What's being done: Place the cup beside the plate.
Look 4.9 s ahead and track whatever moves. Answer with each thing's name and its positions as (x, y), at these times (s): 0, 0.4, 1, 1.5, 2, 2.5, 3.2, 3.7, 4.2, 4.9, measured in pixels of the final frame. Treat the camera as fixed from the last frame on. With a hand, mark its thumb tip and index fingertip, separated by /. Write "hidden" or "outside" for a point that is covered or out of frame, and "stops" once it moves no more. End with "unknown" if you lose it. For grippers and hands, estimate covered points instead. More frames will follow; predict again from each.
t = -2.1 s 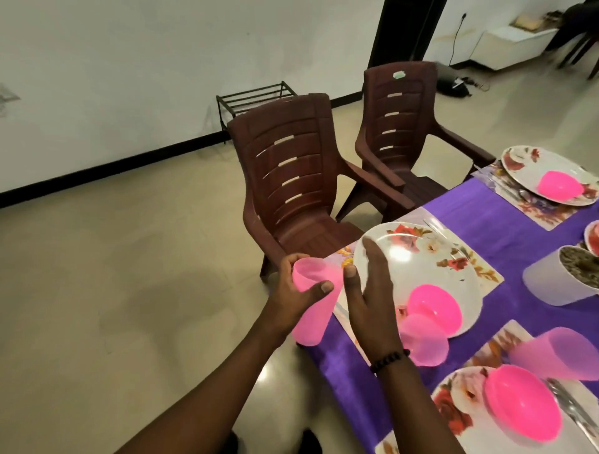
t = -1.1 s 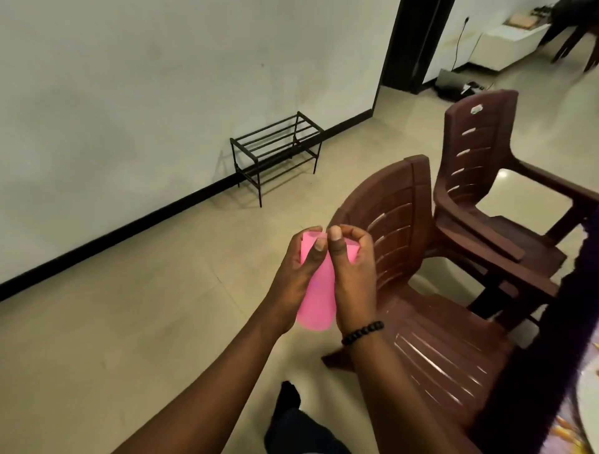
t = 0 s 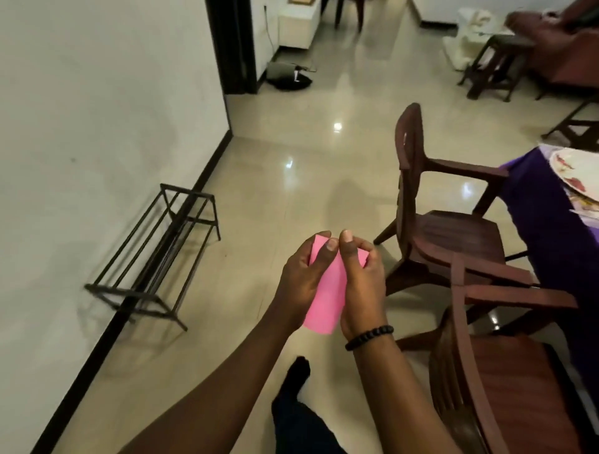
pink translucent plastic cup: (331, 276) (355, 173) (397, 95) (420, 60) (474, 62) (548, 77) outside outside outside outside
pink translucent plastic cup: (328, 289) (350, 185) (391, 103) (415, 65) (463, 67) (509, 84) outside outside outside outside
left hand: (336, 239)/(338, 239) (364, 137)/(363, 145) (409, 67)/(413, 79) (434, 35)/(439, 52) (488, 46)/(488, 61) (535, 65)/(539, 81) outside outside outside outside
right hand: (344, 231)/(346, 237) (374, 130)/(376, 146) (416, 54)/(420, 76) (440, 26)/(444, 49) (499, 34)/(497, 58) (565, 60)/(564, 86) outside outside outside outside

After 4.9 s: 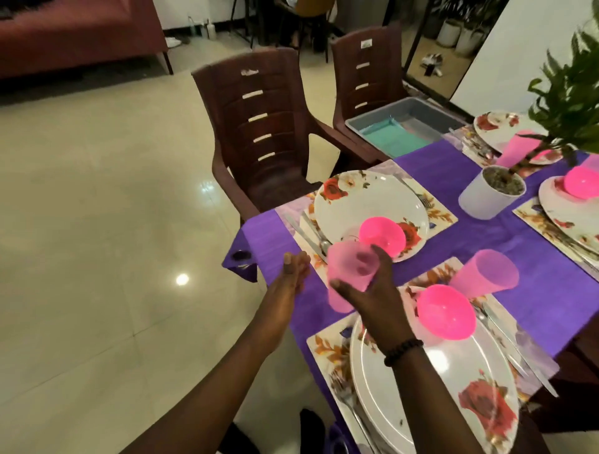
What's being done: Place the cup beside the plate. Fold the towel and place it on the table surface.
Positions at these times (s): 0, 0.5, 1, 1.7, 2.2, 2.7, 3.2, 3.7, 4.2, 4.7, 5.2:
pink translucent plastic cup: (350, 274) (350, 262) (323, 257) hidden hidden hidden hidden hidden hidden hidden hidden
left hand: (290, 256)/(308, 253) (243, 252)/(254, 260) (168, 246)/(177, 236) (128, 130)/(122, 135) (133, 73)/(132, 84) (182, 35)/(184, 38) (253, 21)/(256, 28) outside/(326, 5) (383, 25)/(391, 25) (393, 99)/(398, 102) (380, 134)/(390, 130)
right hand: (329, 281)/(365, 242) (325, 269)/(371, 249) (207, 232)/(242, 210) (154, 122)/(176, 116) (143, 59)/(161, 51) (201, 36)/(220, 39) (264, 35)/(278, 31) (317, 5)/(326, 4) (377, 48)/(381, 51) (380, 117)/(384, 122) (403, 150)/(416, 148)

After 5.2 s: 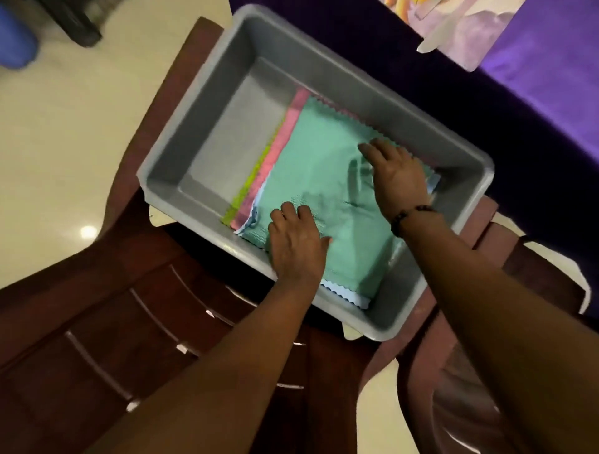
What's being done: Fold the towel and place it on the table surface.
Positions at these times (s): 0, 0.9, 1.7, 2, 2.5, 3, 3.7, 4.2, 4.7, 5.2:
teal green towel: (335, 195) (333, 202) (347, 115) hidden hidden hidden hidden hidden hidden hidden
left hand: (329, 240)/(302, 219) (324, 239)/(311, 225) (128, 141)/(123, 125) unknown
right hand: (385, 173)/(367, 145) (389, 142)/(385, 142) unknown

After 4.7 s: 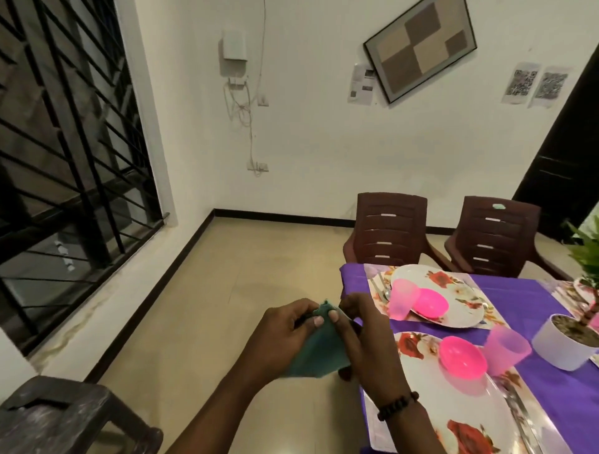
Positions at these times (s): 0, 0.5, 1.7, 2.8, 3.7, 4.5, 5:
teal green towel: (320, 346) (348, 318) (481, 388) (526, 378) (548, 370) (538, 377) (538, 377)
left hand: (323, 317)/(326, 316) (331, 266)/(336, 274) (435, 363)/(436, 365) (457, 400)/(457, 399) (461, 400)/(457, 398) (523, 444)/(534, 444) outside
right hand: (331, 313)/(337, 309) (394, 317)/(375, 315) (496, 387)/(492, 376) (559, 387)/(561, 385) (519, 372)/(515, 361) outside outside

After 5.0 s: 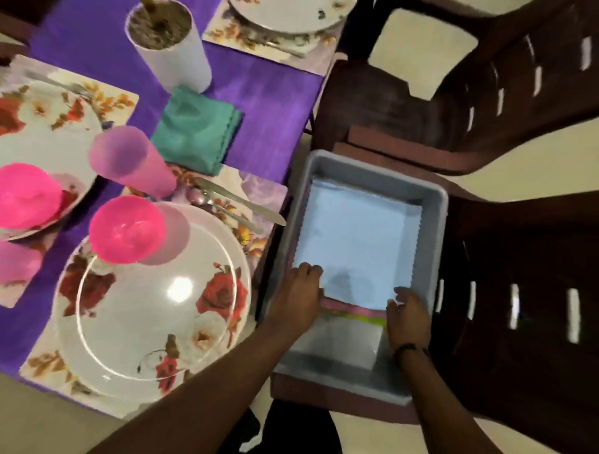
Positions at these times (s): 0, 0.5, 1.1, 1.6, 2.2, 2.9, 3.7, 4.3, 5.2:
light blue towel: (357, 245) (357, 245) (357, 245) (357, 245) (357, 242) (357, 263) (353, 278) (360, 280) outside
left hand: (320, 287)/(320, 274) (309, 273)/(317, 264) (303, 247)/(315, 241) (319, 244)/(318, 235) (321, 248)/(322, 231) (313, 243)/(326, 240) (334, 246)/(331, 232) (317, 250)/(331, 240) outside/(136, 431)
right hand: (392, 303)/(396, 292) (394, 290)/(391, 274) (403, 262)/(398, 255) (396, 249)/(397, 235) (417, 214)/(414, 204) (409, 284)/(394, 282) (381, 261)/(380, 249) (385, 279)/(378, 270) outside

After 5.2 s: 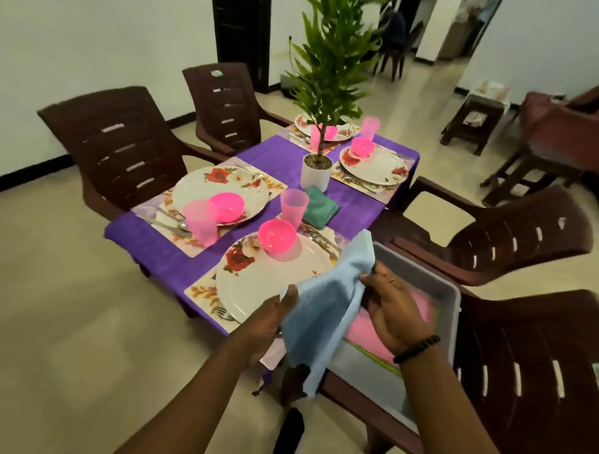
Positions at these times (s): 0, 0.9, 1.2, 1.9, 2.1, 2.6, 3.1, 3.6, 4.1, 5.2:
light blue towel: (326, 314) (206, 230) (188, 240) (129, 266) (135, 259) (162, 262) (160, 263) (159, 266) (166, 246) (155, 245)
left hand: (297, 282)/(309, 288) (181, 239)/(186, 217) (171, 223)/(173, 224) (116, 256)/(125, 255) (117, 253)/(127, 253) (143, 252)/(146, 266) (147, 263)/(150, 275) (146, 266)/(150, 270) (175, 267)/(175, 240) (178, 266)/(193, 260)
right hand: (360, 276)/(350, 259) (235, 211)/(228, 203) (210, 209)/(200, 211) (137, 259)/(146, 258) (164, 257)/(167, 254) (196, 256)/(201, 251) (200, 259)/(199, 261) (201, 275)/(199, 265) (165, 256)/(184, 246) (203, 272)/(221, 265)

